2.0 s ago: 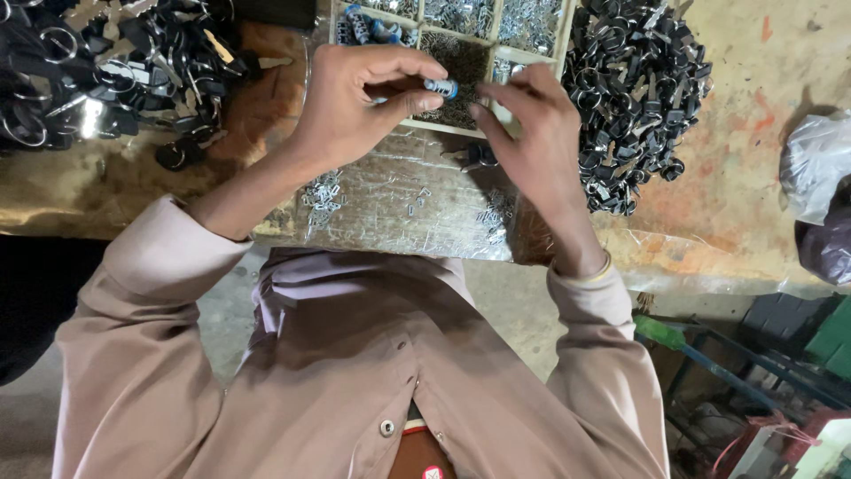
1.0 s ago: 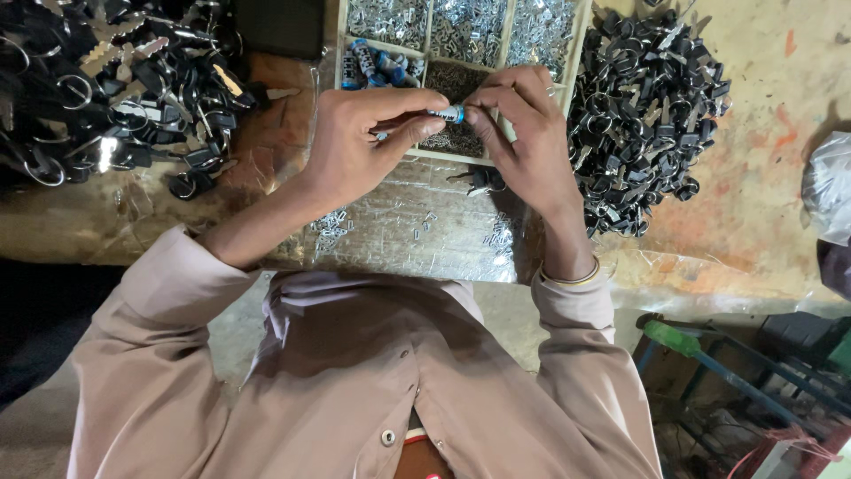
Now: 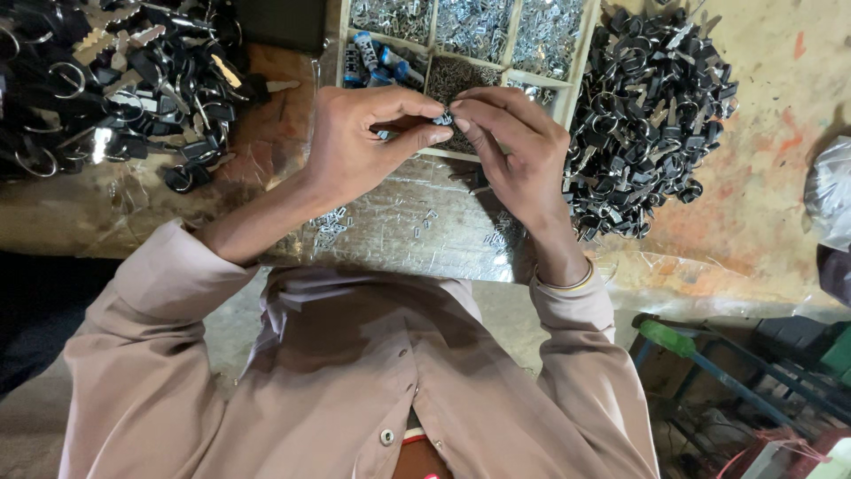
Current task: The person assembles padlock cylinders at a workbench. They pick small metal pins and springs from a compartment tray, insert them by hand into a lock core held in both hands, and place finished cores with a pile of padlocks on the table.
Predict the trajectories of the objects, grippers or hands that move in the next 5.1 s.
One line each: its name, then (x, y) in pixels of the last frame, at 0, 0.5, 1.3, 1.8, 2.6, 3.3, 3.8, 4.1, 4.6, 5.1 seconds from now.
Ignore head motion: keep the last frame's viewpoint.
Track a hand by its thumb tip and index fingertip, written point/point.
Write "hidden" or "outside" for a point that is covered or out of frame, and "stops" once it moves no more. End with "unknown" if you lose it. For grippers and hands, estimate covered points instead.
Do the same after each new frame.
blue-capped metal lock core: (444, 118) (455, 110) (448, 116) (454, 112) (449, 122) (463, 112) stops
right hand: (461, 119)/(462, 106) (485, 100)/(492, 94) (462, 122)/(463, 109) (470, 118)/(470, 103) (461, 129)/(463, 111) (477, 124)/(483, 106) (472, 114)/(476, 104) (466, 114)/(472, 104) (479, 114)/(478, 97) (477, 108)/(481, 99)

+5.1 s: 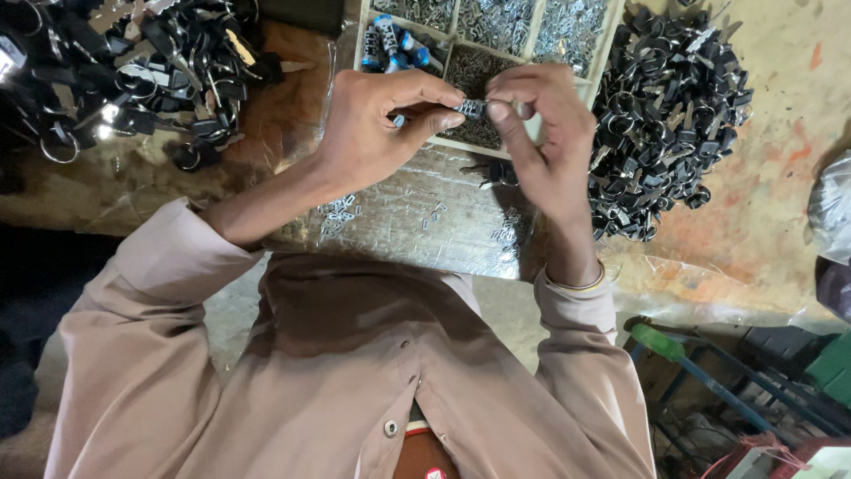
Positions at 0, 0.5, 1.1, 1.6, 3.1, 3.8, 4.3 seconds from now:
blue-capped metal lock core: (471, 106) (465, 110) (468, 109) (394, 202) (398, 262) stops
left hand: (455, 117)/(457, 96) (456, 120)/(460, 100) (454, 117)/(452, 100) (380, 213)/(375, 197) (389, 273)/(386, 255) (381, 272)/(381, 258) (393, 269)/(390, 252)
right hand: (491, 101)/(496, 92) (487, 108)/(491, 93) (495, 193)/(503, 184) (416, 278)/(443, 237) (411, 266)/(429, 256) (442, 285)/(447, 275) (420, 272)/(416, 259)

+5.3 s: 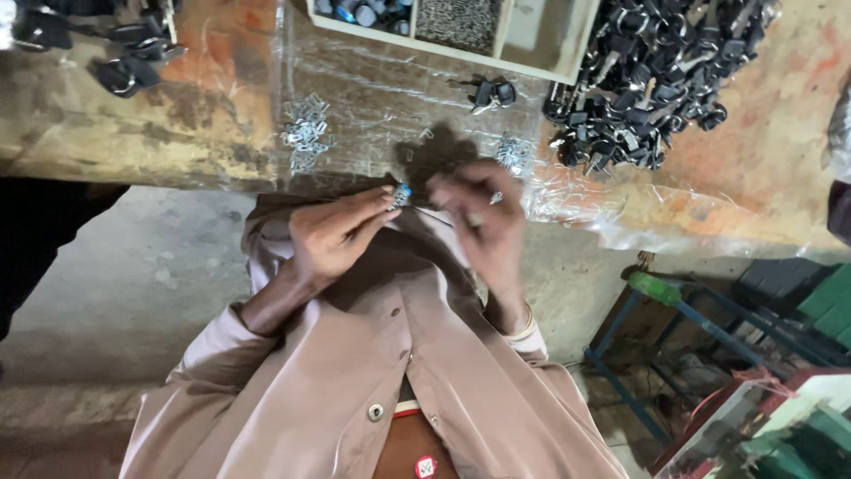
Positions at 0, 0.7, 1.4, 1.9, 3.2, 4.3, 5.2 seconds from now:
blue-capped metal lock core: (400, 196) (392, 188) (392, 190) (387, 186) (383, 181) (350, 173) (387, 176)
left hand: (388, 210)/(385, 194) (381, 205)/(377, 185) (384, 203)/(379, 184) (380, 198)/(375, 179) (378, 195)/(371, 176) (346, 190)/(340, 166) (375, 196)/(376, 183)
right hand: (438, 198)/(441, 178) (444, 232)/(441, 219) (407, 200)/(407, 180) (420, 212)/(419, 197) (417, 206)/(429, 169) (375, 187)/(368, 156) (391, 198)/(415, 162)

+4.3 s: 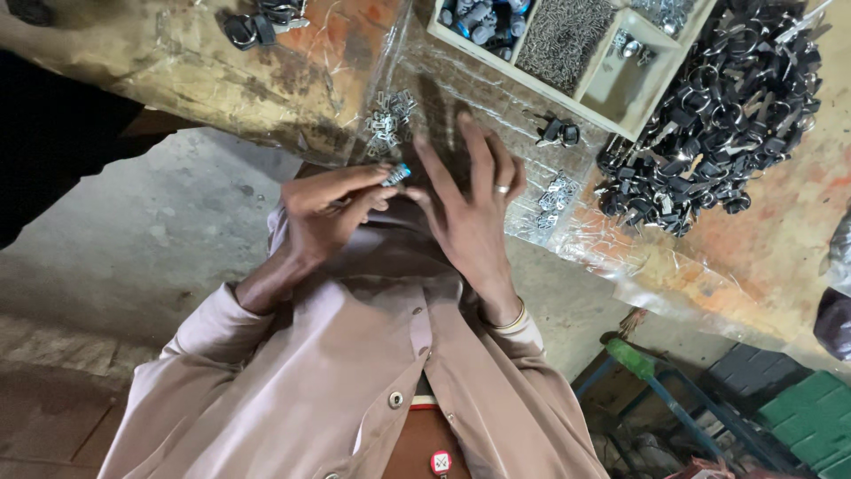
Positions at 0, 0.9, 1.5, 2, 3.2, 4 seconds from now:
blue-capped metal lock core: (396, 176) (429, 187) (446, 212) (436, 198) hidden hidden
black-headed keys on a ring: (560, 132) (560, 132) (557, 131) (520, 218) hidden hidden
left hand: (387, 191)/(390, 167) (412, 203)/(418, 191) (439, 222)/(445, 200) (420, 191)/(435, 183) (434, 218)/(426, 188) (486, 6)/outside
right hand: (417, 194)/(421, 164) (428, 209)/(459, 181) (534, 148)/(562, 128) (504, 223)/(523, 209) unknown

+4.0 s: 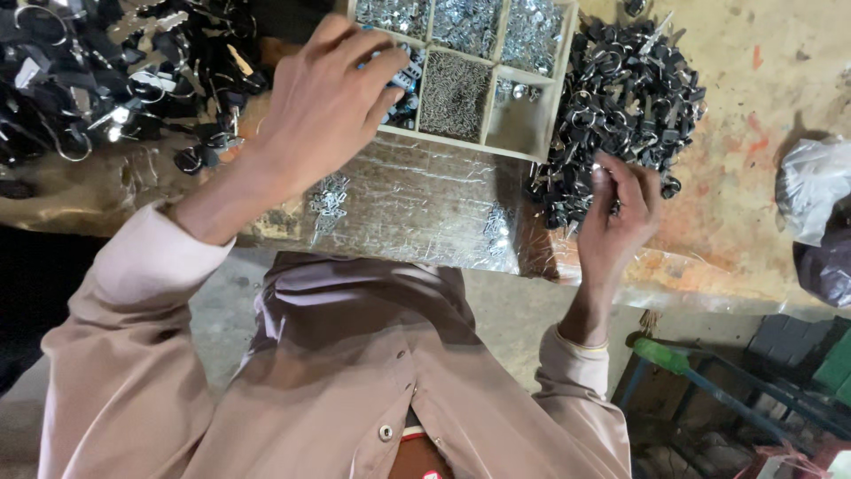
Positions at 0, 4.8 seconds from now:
left hand: (393, 94)/(393, 69) (405, 141)/(415, 127)

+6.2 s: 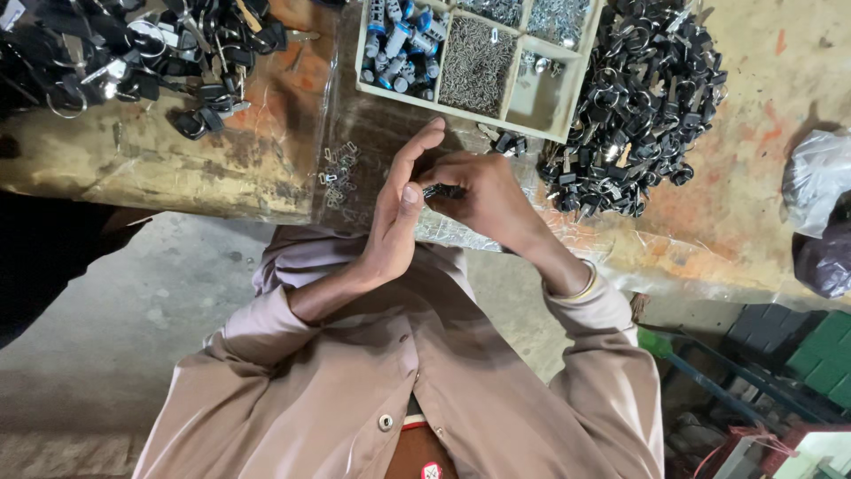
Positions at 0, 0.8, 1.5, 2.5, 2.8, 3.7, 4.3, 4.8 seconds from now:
handful of small metal lock wafers: (436, 192) (436, 189) (436, 189) (436, 189) (436, 189) (436, 189) (427, 190) (449, 167)
left hand: (412, 189)/(434, 134) (374, 212)/(434, 149) (379, 216)/(417, 174) (379, 215)/(422, 186) (379, 212)/(421, 185) (380, 214)/(422, 186) (386, 224)/(428, 162) (272, 226)/(302, 146)
right hand: (429, 204)/(421, 182) (459, 198)/(446, 173) (507, 74)/(499, 64) (516, 67)/(518, 53) (501, 55)/(501, 35) (513, 57)/(517, 53) (450, 209)/(446, 189) (382, 247)/(410, 170)

